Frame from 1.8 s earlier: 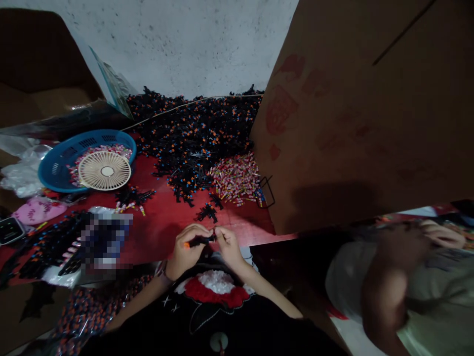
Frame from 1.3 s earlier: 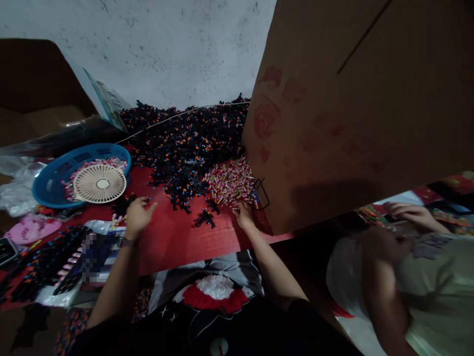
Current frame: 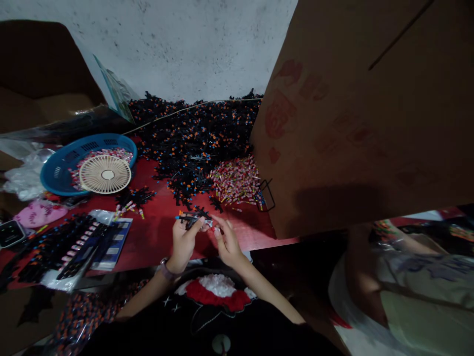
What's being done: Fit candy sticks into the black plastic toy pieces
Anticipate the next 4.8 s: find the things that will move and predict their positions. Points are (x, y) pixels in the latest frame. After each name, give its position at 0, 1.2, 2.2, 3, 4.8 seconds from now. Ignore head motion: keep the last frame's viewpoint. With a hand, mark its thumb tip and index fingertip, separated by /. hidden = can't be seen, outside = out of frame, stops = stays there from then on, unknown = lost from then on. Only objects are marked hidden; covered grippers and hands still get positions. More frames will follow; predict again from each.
black plastic toy piece: (201, 212) (203, 212) (196, 221) (191, 230) hidden
pink candy stick: hidden (235, 212) (213, 232) (211, 232) hidden
left hand: (204, 216)/(198, 218) (196, 206)/(189, 207) (207, 227)/(197, 224) (206, 232)/(202, 231) (194, 223)/(186, 218)
right hand: (215, 230)/(209, 218) (229, 209)/(231, 212) (213, 229)/(210, 235) (216, 231)/(212, 236) (237, 214)/(239, 213)

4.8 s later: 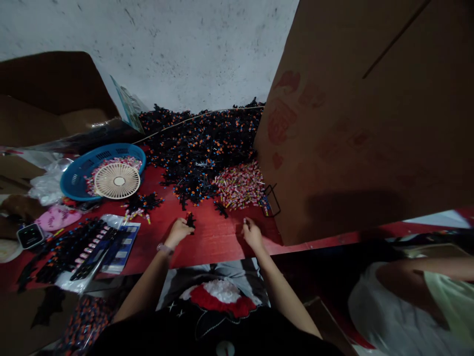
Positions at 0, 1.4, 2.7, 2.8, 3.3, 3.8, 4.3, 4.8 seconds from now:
black plastic toy piece: (190, 222) (194, 237) (200, 245) (199, 248) (200, 241) (152, 198) hidden hidden
black plastic toy piece: (221, 209) (221, 209) (221, 209) (221, 209) (221, 209) (221, 209) (214, 210) (203, 223)
pink candy stick: (245, 222) (220, 234) (215, 236) (213, 237) (213, 238) hidden hidden hidden
pink candy stick: hidden hidden hidden hidden hidden hidden (242, 219) (220, 231)
left hand: (199, 227)/(191, 223) (208, 234)/(203, 234) (203, 246)/(204, 244) (201, 248)/(203, 247) (210, 244)/(210, 238) (157, 198)/(148, 191) (224, 216)/(222, 214) (209, 229)/(203, 225)
right hand: (242, 219)/(244, 218) (222, 235)/(223, 238) (217, 232)/(210, 242) (215, 233)/(207, 243) (212, 233)/(209, 245) (242, 210)/(241, 205) (240, 219)/(240, 218) (221, 230)/(216, 234)

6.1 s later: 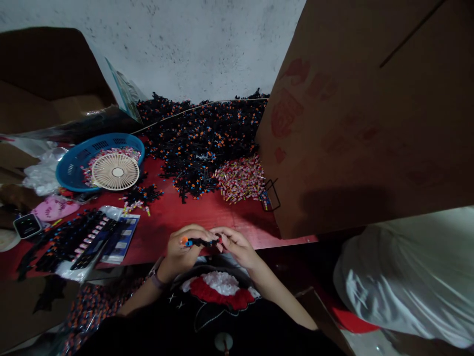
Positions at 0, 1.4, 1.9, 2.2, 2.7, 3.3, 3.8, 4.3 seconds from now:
black plastic toy piece: hidden hidden (195, 221) (196, 226) (200, 233) (176, 201) hidden hidden
pink candy stick: hidden (235, 209) (217, 219) (225, 222) (221, 230) hidden hidden hidden
right hand: (221, 237)/(212, 243) (233, 209)/(234, 211) (219, 217)/(214, 215) (224, 219)/(219, 221) (218, 228)/(215, 231) (220, 210)/(216, 211) (230, 205)/(228, 202) (232, 209)/(227, 209)

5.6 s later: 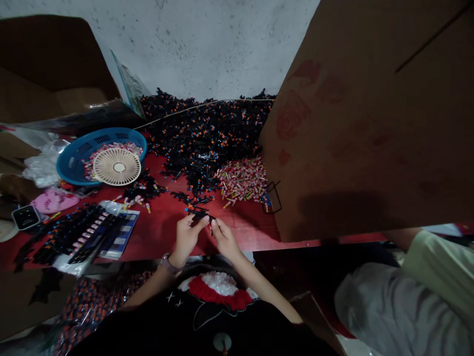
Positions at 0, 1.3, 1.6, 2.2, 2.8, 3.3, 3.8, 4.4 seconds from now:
black plastic toy piece: (199, 217) (187, 217) (188, 217) (195, 224) (138, 188) hidden hidden hidden
black plastic toy piece: hidden hidden hidden hidden hidden (184, 207) (196, 215) (197, 225)
pink candy stick: (213, 224) (211, 233) (213, 234) (217, 227) hidden hidden hidden hidden
pink candy stick: hidden hidden hidden hidden hidden (231, 212) (218, 220) (218, 226)
left hand: (208, 216)/(205, 215) (201, 216)/(198, 221) (203, 216)/(200, 221) (207, 221)/(204, 225) (154, 193)/(145, 185) (180, 212)/(181, 205) (205, 218)/(197, 215) (205, 225)/(197, 223)
right hand: (212, 221)/(209, 229) (208, 233)/(203, 217) (209, 232)/(204, 219) (214, 226)/(210, 225) (227, 207)/(227, 201) (228, 215)/(228, 209) (219, 218)/(215, 224) (220, 225)/(215, 227)

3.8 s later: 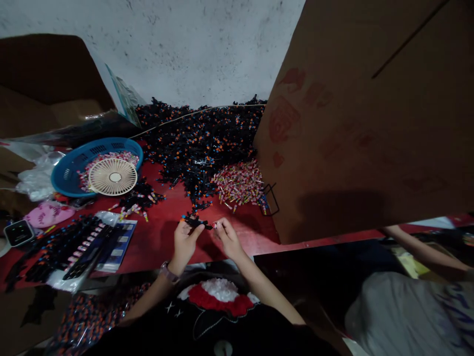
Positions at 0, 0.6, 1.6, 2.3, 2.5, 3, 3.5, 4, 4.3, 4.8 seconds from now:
black plastic toy piece: (194, 222) (196, 231) hidden hidden hidden hidden hidden hidden hidden hidden
black plastic toy piece: hidden (189, 216) (189, 216) (202, 225) (199, 227) (197, 236) (196, 240) (199, 242) (195, 242) (180, 212)
pink candy stick: hidden hidden (231, 206) (218, 230) (222, 227) (219, 236) (215, 239) (217, 239) (212, 241) hidden
left hand: (203, 224)/(195, 221) (203, 231)/(196, 229) (183, 209)/(178, 204) (210, 226)/(206, 219) (211, 228)/(207, 225) (212, 235)/(208, 234) (212, 238)/(210, 239) (210, 244)/(207, 241) (206, 241)/(203, 243) (187, 213)/(182, 217)
right hand: (218, 223)/(213, 229) (219, 230)/(214, 233) (233, 207)/(232, 207) (217, 228)/(212, 225) (224, 226)/(219, 226) (228, 233)/(223, 235) (224, 237)/(219, 239) (219, 235)/(211, 242) (214, 238)/(209, 246) (210, 221)/(209, 223)

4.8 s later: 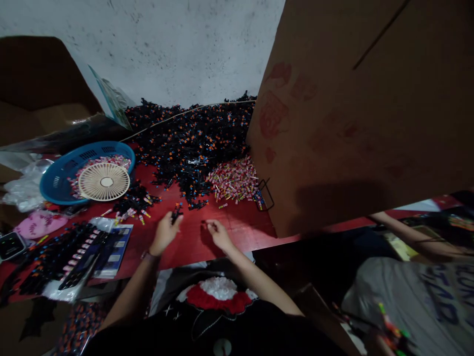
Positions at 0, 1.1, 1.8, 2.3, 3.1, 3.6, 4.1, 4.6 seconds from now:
black plastic toy piece: hidden (205, 229) (186, 229) (186, 236) (193, 223) hidden hidden hidden
black plastic toy piece: hidden (195, 211) (195, 211) (195, 211) (195, 211) (195, 211) (199, 222) (192, 228)
pink candy stick: hidden (217, 230) (209, 229) (211, 234) (204, 230) hidden hidden hidden
left hand: (183, 214)/(179, 218) (201, 233)/(202, 227) (199, 229)/(196, 226) (201, 234)/(197, 234) (197, 228)/(198, 226) (173, 203)/(172, 200) (194, 228)/(199, 224) (198, 226)/(199, 220)
right hand: (206, 220)/(206, 222) (214, 228)/(212, 229) (215, 229)/(209, 231) (215, 234)/(210, 236) (204, 227)/(204, 237) (230, 203)/(227, 206) (217, 222)/(218, 224) (210, 222)/(212, 220)

